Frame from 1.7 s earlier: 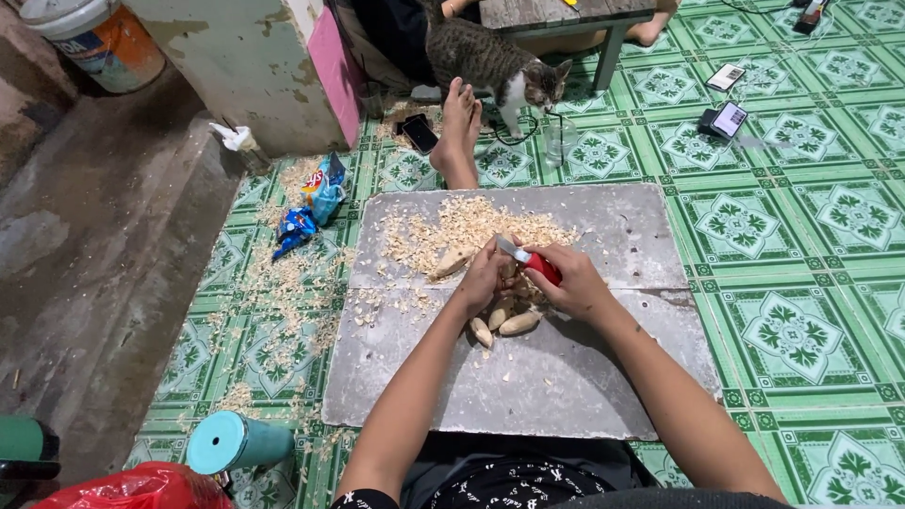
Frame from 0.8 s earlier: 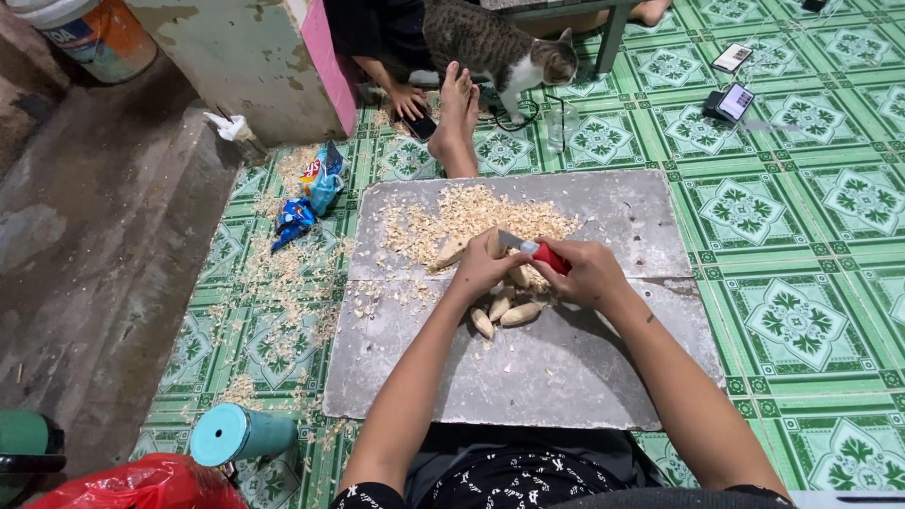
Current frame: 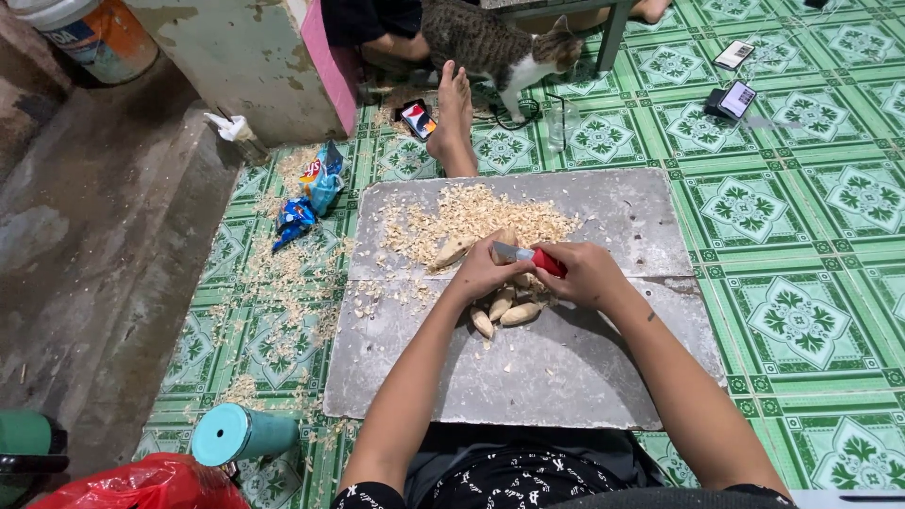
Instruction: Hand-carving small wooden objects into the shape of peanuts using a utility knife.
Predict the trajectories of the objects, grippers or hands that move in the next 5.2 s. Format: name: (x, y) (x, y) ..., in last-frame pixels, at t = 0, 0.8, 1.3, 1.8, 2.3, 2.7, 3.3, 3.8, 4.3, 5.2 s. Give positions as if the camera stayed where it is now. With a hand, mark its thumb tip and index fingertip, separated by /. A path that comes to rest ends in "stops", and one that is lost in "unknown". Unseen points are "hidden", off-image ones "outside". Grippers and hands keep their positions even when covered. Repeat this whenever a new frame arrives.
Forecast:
large wooden peanut blank: (503, 245) (503, 248) (504, 251) (501, 255) (502, 259) (509, 262) (503, 253) (499, 243) (503, 260) (508, 254)
left hand: (533, 271)/(515, 256) (532, 271)/(513, 258) (535, 275)/(516, 267) (532, 266)/(504, 275) (537, 279)/(510, 280) (544, 275)/(511, 285) (531, 261)/(523, 255) (515, 241)/(510, 230) (536, 272)/(521, 271) (538, 276)/(523, 268)

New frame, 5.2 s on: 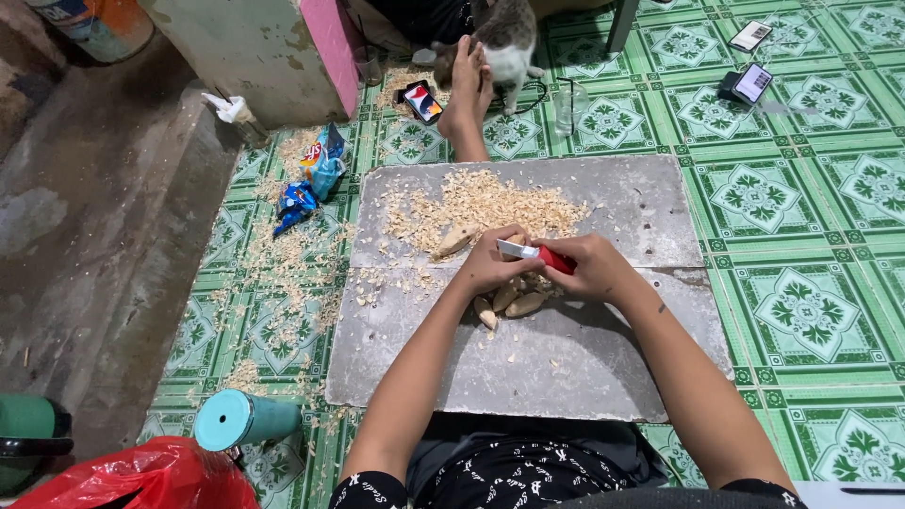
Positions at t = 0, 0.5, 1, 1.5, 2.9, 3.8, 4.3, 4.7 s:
red utility knife: (542, 254) (539, 252) (546, 241) (543, 255) (545, 239) (547, 240) (557, 234) (561, 216)
left hand: (545, 265)/(529, 258) (537, 266)/(518, 260) (540, 249)/(514, 253) (537, 267)/(517, 265) (544, 247)/(512, 252) (532, 248)/(526, 240) (527, 240)/(530, 222) (532, 241)/(533, 221)
right hand: (541, 267)/(535, 244) (542, 266)/(535, 238) (545, 255)/(543, 230) (542, 268)/(536, 243) (545, 253)/(542, 226) (543, 253)/(538, 218) (549, 240)/(534, 208) (552, 238)/(531, 211)

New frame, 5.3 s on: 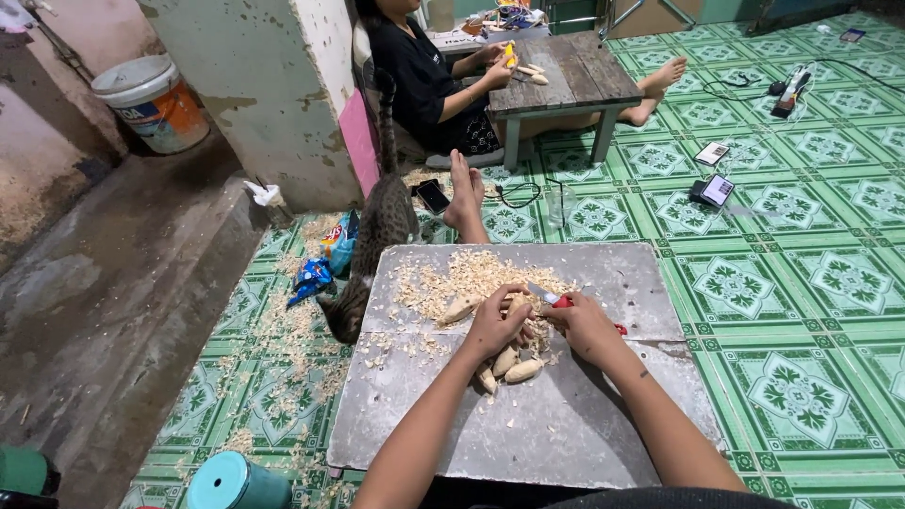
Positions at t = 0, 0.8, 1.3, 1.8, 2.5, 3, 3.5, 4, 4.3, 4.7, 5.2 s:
red utility knife: (561, 301) (599, 315) (599, 315) (599, 315) (599, 315) (599, 315) (599, 315) (599, 315) (564, 306) (557, 303) (558, 293)
left hand: (528, 306)/(528, 295) (528, 314)/(523, 283) (537, 317)/(522, 284) (509, 290)/(512, 284) (510, 293)/(527, 290) (501, 287)/(521, 285) (497, 288)/(509, 287) (523, 301)/(525, 291) (504, 286)/(502, 276) (511, 294)/(498, 281) (518, 305)/(510, 284)
right hand: (561, 325)/(541, 316) (526, 343)/(512, 293) (524, 347)/(507, 297) (527, 340)/(519, 289) (523, 343)/(516, 291) (523, 345)/(515, 294) (523, 344)/(514, 296) (528, 338)/(526, 285) (553, 322)/(549, 286) (562, 319)/(554, 294) (563, 312)/(556, 284)

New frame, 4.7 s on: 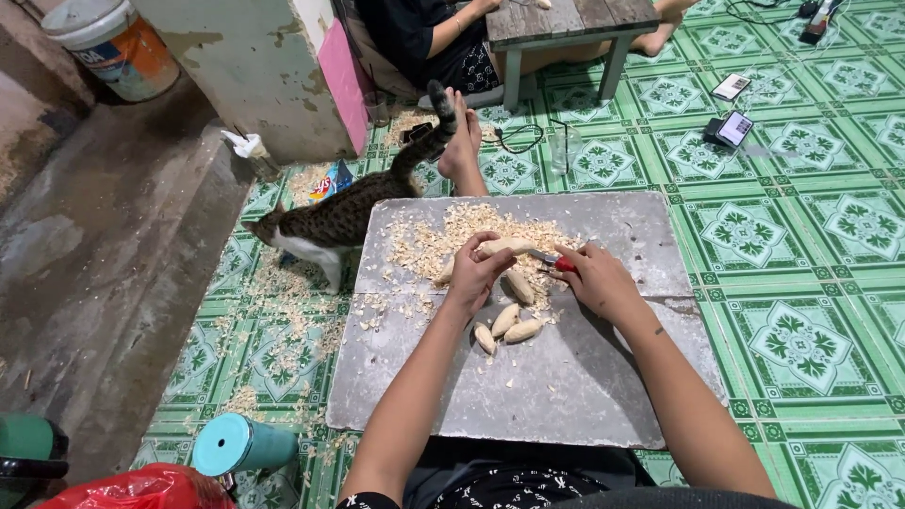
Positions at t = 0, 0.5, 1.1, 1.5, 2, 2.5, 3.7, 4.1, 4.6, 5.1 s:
red utility knife: (561, 263) (562, 253) (541, 271) (536, 275) (541, 271) (541, 276) (530, 273) (519, 279) (521, 278) (527, 281)
large wooden peanut blank: (506, 247) (503, 257) (511, 269) (510, 272) (504, 268) (514, 272) stops
left hand: (511, 251)/(497, 237) (518, 262)/(510, 239) (530, 286)/(525, 273) (538, 295)/(519, 288) (537, 286)/(517, 278) (547, 300)/(523, 290) (538, 287)/(515, 289) (537, 284)/(530, 279) (538, 294)/(528, 282) (537, 296)/(518, 290)
right hand: (564, 276)/(557, 249) (566, 269)/(559, 239) (539, 286)/(533, 258) (538, 293)/(529, 270) (541, 289)/(535, 260) (539, 296)/(533, 265) (547, 293)/(535, 255) (547, 296)/(532, 262) stops

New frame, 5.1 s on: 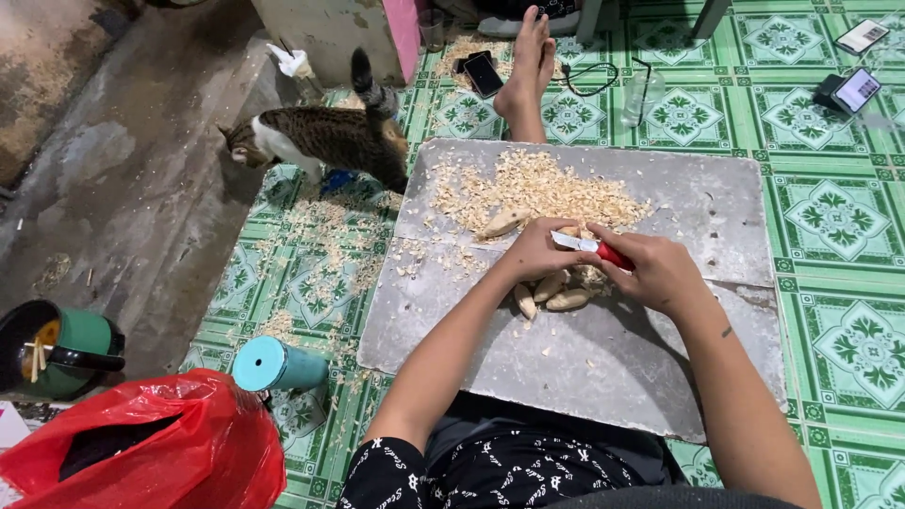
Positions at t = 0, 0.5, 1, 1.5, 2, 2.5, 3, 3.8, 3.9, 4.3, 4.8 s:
large wooden peanut blank: (570, 233) (557, 226) (568, 235) (564, 269) stops
tapered wooden peanut blank: (501, 225) (501, 225) (501, 225) (501, 225) (501, 225) (511, 216) (545, 224) (563, 231) (562, 230) (548, 223) (556, 226)
left hand: (595, 261)/(573, 252) (593, 241)/(564, 246) (598, 262)/(577, 251) (514, 194)/(482, 157) (556, 122)/(580, 100) (523, 230)/(510, 210) (557, 241)/(546, 218) (580, 266)/(564, 256) (580, 264)/(560, 256) (581, 240)/(553, 244) (569, 233)/(564, 229)
right hand: (600, 263)/(591, 226) (609, 249)/(607, 211) (594, 262)/(591, 225) (607, 255)/(607, 223) (605, 254)/(608, 221) (605, 258)/(605, 226) (601, 254)/(604, 221) (585, 269)/(578, 232) (585, 269)/(579, 231) (594, 247)/(600, 215) (598, 245)/(603, 214)

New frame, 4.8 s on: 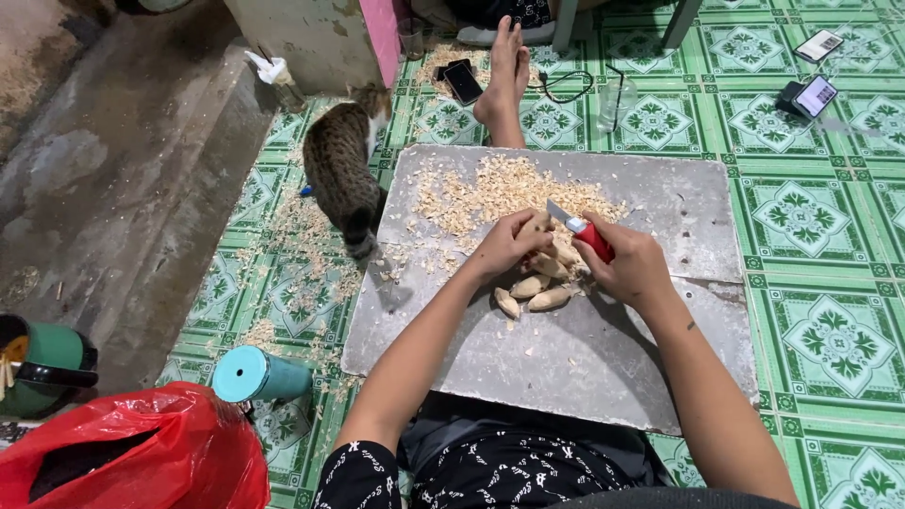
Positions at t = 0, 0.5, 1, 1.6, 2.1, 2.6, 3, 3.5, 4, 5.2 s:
red utility knife: (584, 232) (564, 253) (566, 245) (561, 255) (564, 248) (564, 250) (566, 250) (570, 241) (561, 248) (567, 243)
tapered wooden peanut blank: (539, 225) (540, 235) (531, 238) (541, 239) (533, 237) (537, 234) (536, 238) (524, 230) stops
left hand: (552, 232)/(547, 228) (560, 269)/(546, 255) (562, 258)/(537, 259) (562, 269)/(542, 262) (559, 262)/(532, 251) (566, 263)/(539, 250) (561, 264)/(531, 256) (559, 251)/(543, 239) (549, 258)/(542, 250) (555, 254)/(535, 245)
right hand: (580, 243)/(584, 213) (564, 268)/(559, 237) (571, 260)/(566, 227) (565, 271)/(556, 238) (568, 262)/(563, 231) (565, 267)/(557, 235) (568, 264)/(561, 231) (571, 256)/(570, 222) (563, 264)/(557, 229) (566, 259)/(565, 223)

